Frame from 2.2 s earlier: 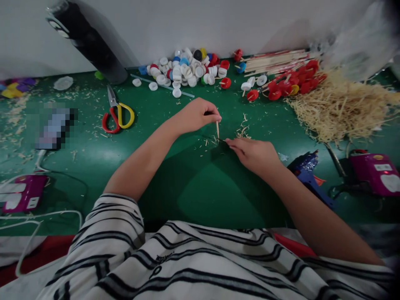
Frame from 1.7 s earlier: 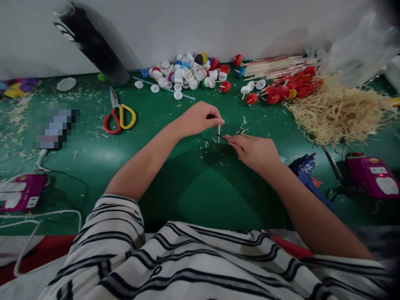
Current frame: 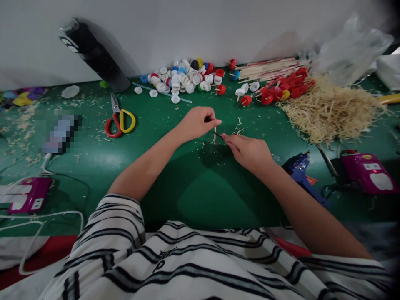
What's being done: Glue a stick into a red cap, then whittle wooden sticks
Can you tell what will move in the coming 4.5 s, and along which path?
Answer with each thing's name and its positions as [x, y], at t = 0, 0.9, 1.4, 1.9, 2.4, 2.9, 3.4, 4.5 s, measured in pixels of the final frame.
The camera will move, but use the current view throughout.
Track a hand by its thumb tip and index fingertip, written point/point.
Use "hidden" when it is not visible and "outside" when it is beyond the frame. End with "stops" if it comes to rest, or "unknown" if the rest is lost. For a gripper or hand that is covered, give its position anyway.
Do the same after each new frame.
slim metal craft knife: [224, 138] [224, 139] [222, 139] [221, 139] [222, 138] [223, 136] [224, 145] [233, 144]
left hand: [217, 122]/[210, 125] [217, 123]/[208, 126] [216, 123]/[209, 126] [215, 123]/[207, 126] [216, 124]/[211, 127] [218, 124]/[212, 127] [216, 125]/[211, 128] [221, 128]/[216, 130]
right hand: [229, 142]/[222, 139] [228, 144]/[222, 140] [227, 143]/[222, 139] [226, 145]/[221, 141] [226, 142]/[222, 140] [228, 139]/[223, 137] [228, 147]/[224, 145] [236, 145]/[230, 144]

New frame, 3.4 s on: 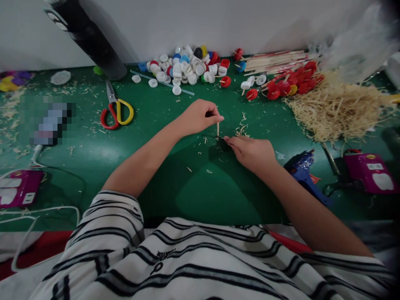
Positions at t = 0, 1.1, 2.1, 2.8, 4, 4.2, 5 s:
slim metal craft knife: [227, 142] [237, 141] [233, 140] [232, 133] [232, 135] [230, 141] [231, 139]
right hand: [231, 144]/[227, 141] [240, 142]/[233, 141] [235, 141]/[229, 140] [235, 135]/[231, 135] [235, 140]/[231, 140] stops

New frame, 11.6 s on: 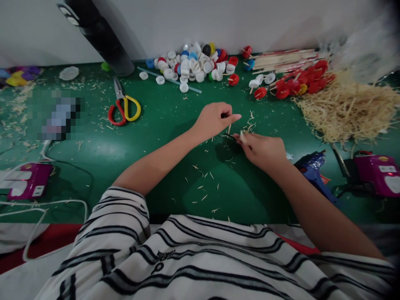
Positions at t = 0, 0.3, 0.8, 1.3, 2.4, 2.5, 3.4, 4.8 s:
short wooden stick: [229, 128] [229, 128] [230, 129] [229, 129] [229, 130] [229, 129] [223, 86] [165, 155]
slim metal craft knife: [239, 138] [238, 139] [238, 140] [239, 139] [246, 142] [251, 137] [259, 128] [185, 110]
left hand: [238, 114]/[224, 123] [237, 115]/[223, 121] [237, 116]/[223, 120] [235, 115]/[224, 118] [233, 115]/[223, 119] [233, 115]/[223, 119] [222, 48]/[206, 77] [183, 88]/[186, 102]
right hand: [241, 139]/[237, 141] [241, 140]/[237, 142] [241, 140]/[237, 141] [243, 142]/[237, 141] [248, 141]/[242, 139] [250, 139]/[245, 136] [256, 132]/[256, 125] [244, 216]/[226, 213]

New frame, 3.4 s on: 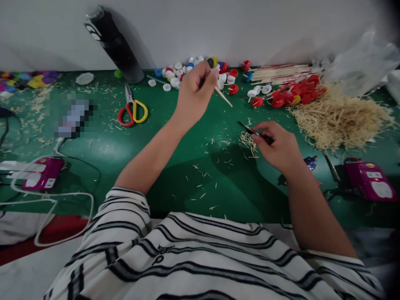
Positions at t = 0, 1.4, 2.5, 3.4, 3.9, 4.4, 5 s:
short wooden stick: [223, 96] [170, 154] [138, 152] [142, 152] [143, 153] stops
slim metal craft knife: [255, 133] [189, 115] [144, 124] [148, 126] [149, 127] stops
left hand: [222, 66]/[207, 88] [188, 97]/[190, 109] [136, 117]/[139, 116] [136, 114]/[147, 123] [139, 115]/[146, 122] [138, 113]/[146, 123] [139, 114]/[150, 125]
right hand: [252, 136]/[252, 130] [239, 212]/[223, 209] [230, 201]/[224, 200] [206, 245]/[208, 249] [205, 204]/[206, 203] [194, 249]/[195, 244] [200, 250]/[204, 250]

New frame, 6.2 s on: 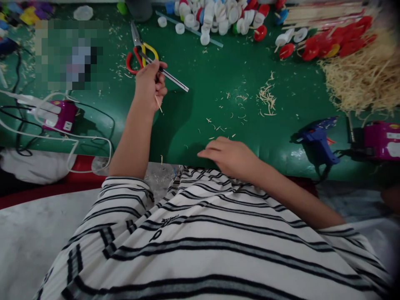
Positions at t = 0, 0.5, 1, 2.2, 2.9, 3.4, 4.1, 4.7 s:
short wooden stick: [158, 103] [162, 103] [163, 101] [157, 102] [157, 105] [159, 108] [173, 118] [182, 119]
slim metal craft knife: [165, 73] [167, 72] [168, 72] [159, 70] [163, 70] [166, 71] [192, 87] [201, 89]
scattered wood shavings: [219, 128] [219, 128] [219, 128] [224, 121] [240, 107] [252, 88] [269, 76] [279, 83]
left hand: [155, 55]/[163, 67] [156, 56]/[165, 64] [159, 61]/[167, 65] [150, 54]/[158, 61] [157, 58]/[164, 63] [161, 58]/[167, 64] [191, 73]/[194, 80] [205, 79]/[203, 88]
right hand: [215, 153]/[201, 154] [195, 172]/[196, 174] [194, 174]/[198, 176] [213, 155]/[206, 132] [180, 164]/[171, 142] [236, 110]/[241, 78] [251, 104]/[248, 79] [223, 130]/[218, 100]

